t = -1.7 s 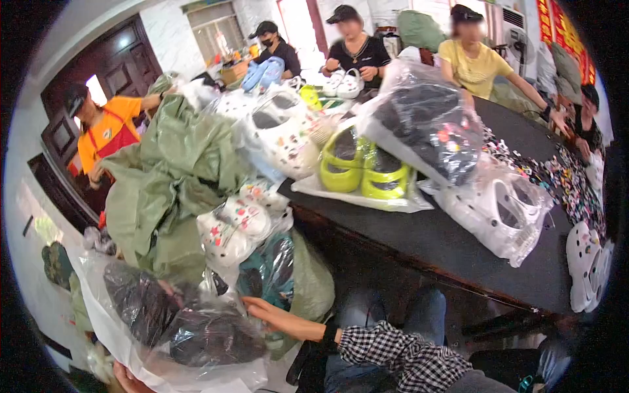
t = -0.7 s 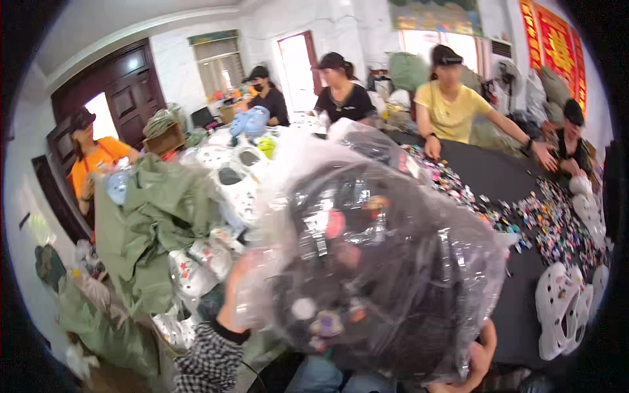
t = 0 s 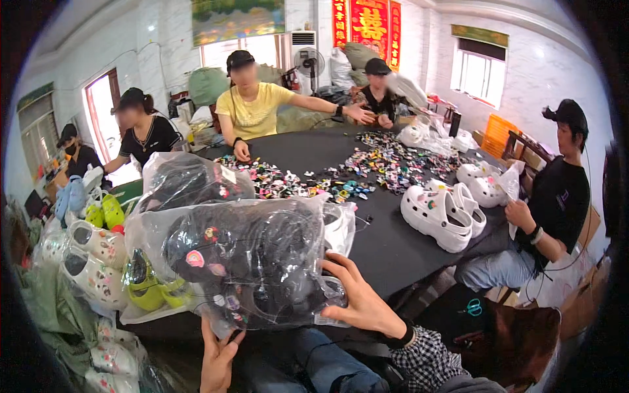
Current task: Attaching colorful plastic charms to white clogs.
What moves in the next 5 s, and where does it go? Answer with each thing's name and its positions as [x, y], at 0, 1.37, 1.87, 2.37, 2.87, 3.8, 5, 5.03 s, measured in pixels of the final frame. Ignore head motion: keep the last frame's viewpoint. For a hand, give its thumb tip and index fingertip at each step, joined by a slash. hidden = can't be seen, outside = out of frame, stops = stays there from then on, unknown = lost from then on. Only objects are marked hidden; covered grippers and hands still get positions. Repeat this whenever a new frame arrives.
black clogs in clear plastic bag: [246, 263] [329, 121] [315, 154] stops
black clogs in clear plastic bag: [189, 181] [189, 181] [189, 181] [179, 190] [253, 94] [271, 136] stops
pair of white clogs with charms: [337, 226] [337, 226] [337, 226] [337, 226] [337, 226] [337, 226] [297, 268] [293, 271]
clear plastic shoe bag: [339, 228] [339, 228] [339, 228] [339, 228] [339, 228] [339, 228] [302, 276] [298, 279]
left hand: [236, 341]/[202, 309] [249, 358]/[251, 334] [251, 358]/[249, 338] [251, 378]/[251, 357] [246, 368]/[247, 352] [261, 392]/[264, 377] [279, 360]/[280, 344] [276, 357]/[274, 340]
right hand: [319, 312]/[323, 262] [340, 140]/[348, 116] [218, 237]/[197, 191] [224, 230]/[186, 187] [271, 121]/[251, 92] [342, 260]/[328, 228] [319, 301]/[303, 276] [319, 301]/[302, 275]

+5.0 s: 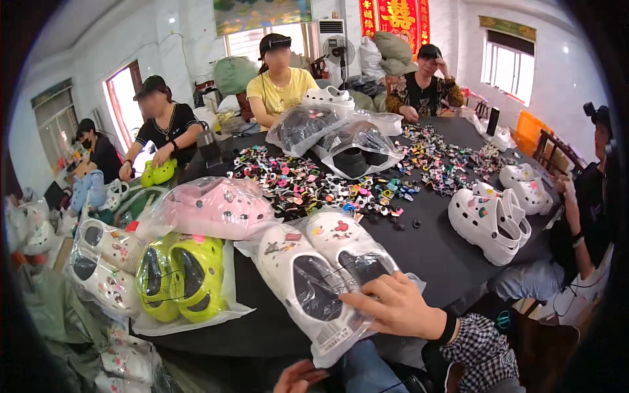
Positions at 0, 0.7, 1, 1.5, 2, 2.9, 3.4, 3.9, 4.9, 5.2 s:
pair of white clogs with charms: [324, 272] [353, 260] [343, 278] [326, 310] [345, 311] [355, 304] [348, 313] [369, 326] [362, 354] [358, 363]
clear plastic shoe bag: [328, 280] [354, 265] [344, 282] [330, 316] [351, 315] [364, 309] [357, 318] [359, 328] [355, 357] [362, 361]
left hand: [309, 379]/[306, 358] [354, 350]/[296, 303] [352, 344]/[319, 301] [363, 366]/[328, 336] [340, 359]/[330, 333] [373, 385]/[356, 350] outside/[336, 368] [286, 358]/[298, 340] [294, 378]/[295, 333] [216, 373]/[202, 338]
right hand: [364, 322]/[349, 295] [380, 304]/[378, 274] [391, 296]/[383, 274] [390, 297]/[382, 286] [412, 300]/[421, 275] [360, 348]/[343, 325] [375, 342]/[373, 321] [427, 339]/[430, 328] [439, 311]/[434, 304] [397, 329]/[374, 316]

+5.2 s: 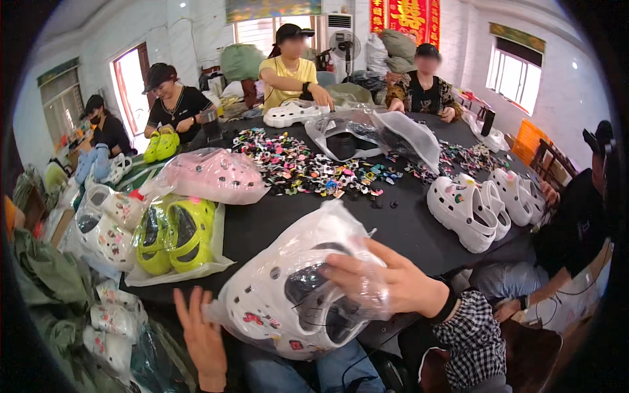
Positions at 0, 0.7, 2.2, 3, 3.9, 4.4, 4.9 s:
pair of white clogs with charms: [298, 290] [320, 289] [358, 255] [310, 260] [318, 248] [321, 254] [323, 257]
clear plastic shoe bag: [300, 285] [320, 283] [314, 279] [261, 315] [254, 291] [248, 297] [253, 303]
left hand: [193, 320]/[186, 291] [220, 319]/[222, 301] [250, 333]/[250, 308] [195, 327]/[211, 318] [196, 352]/[197, 338] [182, 330]/[186, 316] [200, 300]/[204, 286]
right hand: [355, 291]/[333, 274] [393, 278]/[384, 261] [421, 231]/[417, 220] [359, 223]/[353, 213] [365, 209]/[354, 202] [353, 231]/[347, 211] [365, 255]/[369, 238]

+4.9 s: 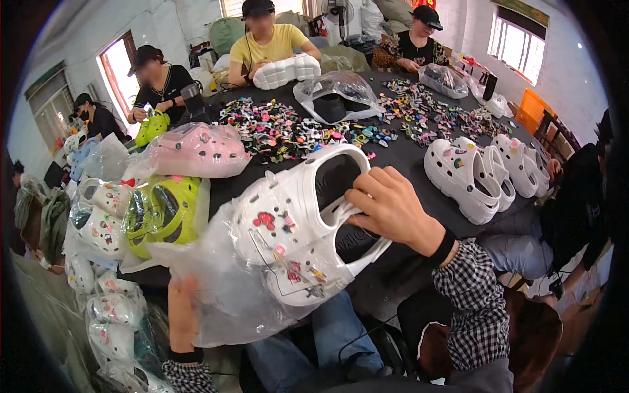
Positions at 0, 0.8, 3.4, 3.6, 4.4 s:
pair of white clogs with charms: [307, 224] [333, 186] hidden hidden [259, 224]
clear plastic shoe bag: [241, 275] [236, 319] hidden hidden hidden
left hand: [187, 276]/[193, 261] [172, 334]/[181, 323] [169, 264]/[181, 250] [177, 298]/[193, 279] [238, 290]/[216, 255]
right hand: [353, 221]/[356, 201] [362, 182]/[373, 171] unknown

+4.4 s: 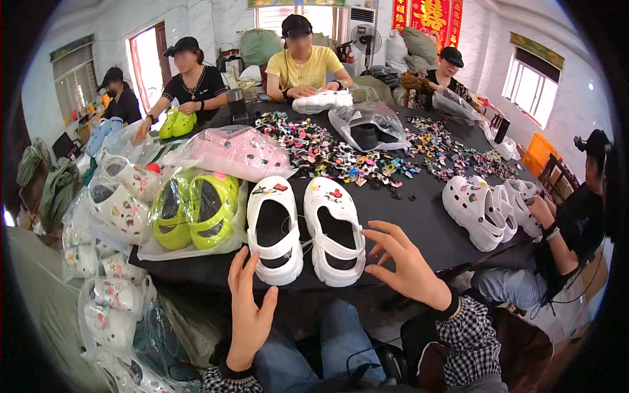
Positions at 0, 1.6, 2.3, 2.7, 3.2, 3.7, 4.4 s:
left hand: [273, 290]/[258, 255] [305, 257]/[289, 239] [322, 266]/[289, 241] [322, 267]/[294, 236] [318, 266]/[297, 240] [323, 269]/[302, 249] [327, 268]/[308, 255]
right hand: [369, 271]/[364, 233] [350, 297]/[362, 278] [353, 305]/[361, 290] [355, 312]/[360, 296] [357, 278]/[354, 270] [333, 239]/[329, 222] [344, 241]/[341, 227]

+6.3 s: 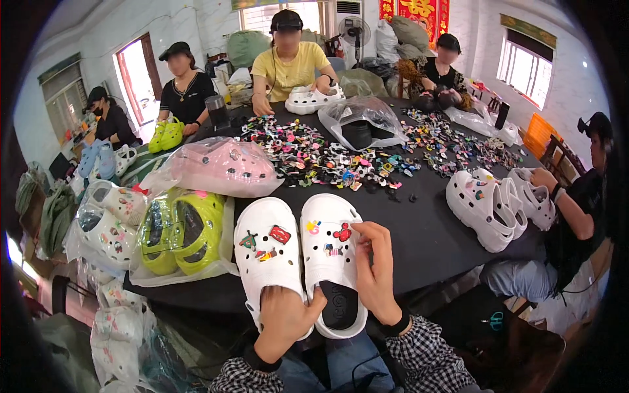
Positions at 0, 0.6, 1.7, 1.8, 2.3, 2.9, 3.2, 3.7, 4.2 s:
pair of white clogs with charms: [301, 263] [304, 264] [302, 247] [305, 259] [292, 310] [300, 258] stops
left hand: [318, 294]/[297, 268] [319, 284]/[297, 265] [297, 275]/[295, 245] [297, 293]/[297, 259] [287, 359]/[281, 328] [306, 270]/[295, 232] [307, 266]/[293, 235] stops
right hand: [364, 251]/[357, 228] [361, 244]/[350, 228] [341, 268]/[331, 245] [341, 290]/[332, 263] [345, 356]/[329, 333] [353, 254]/[344, 249] [399, 165]/[395, 163] [340, 191]/[344, 183] [351, 184]/[347, 185]

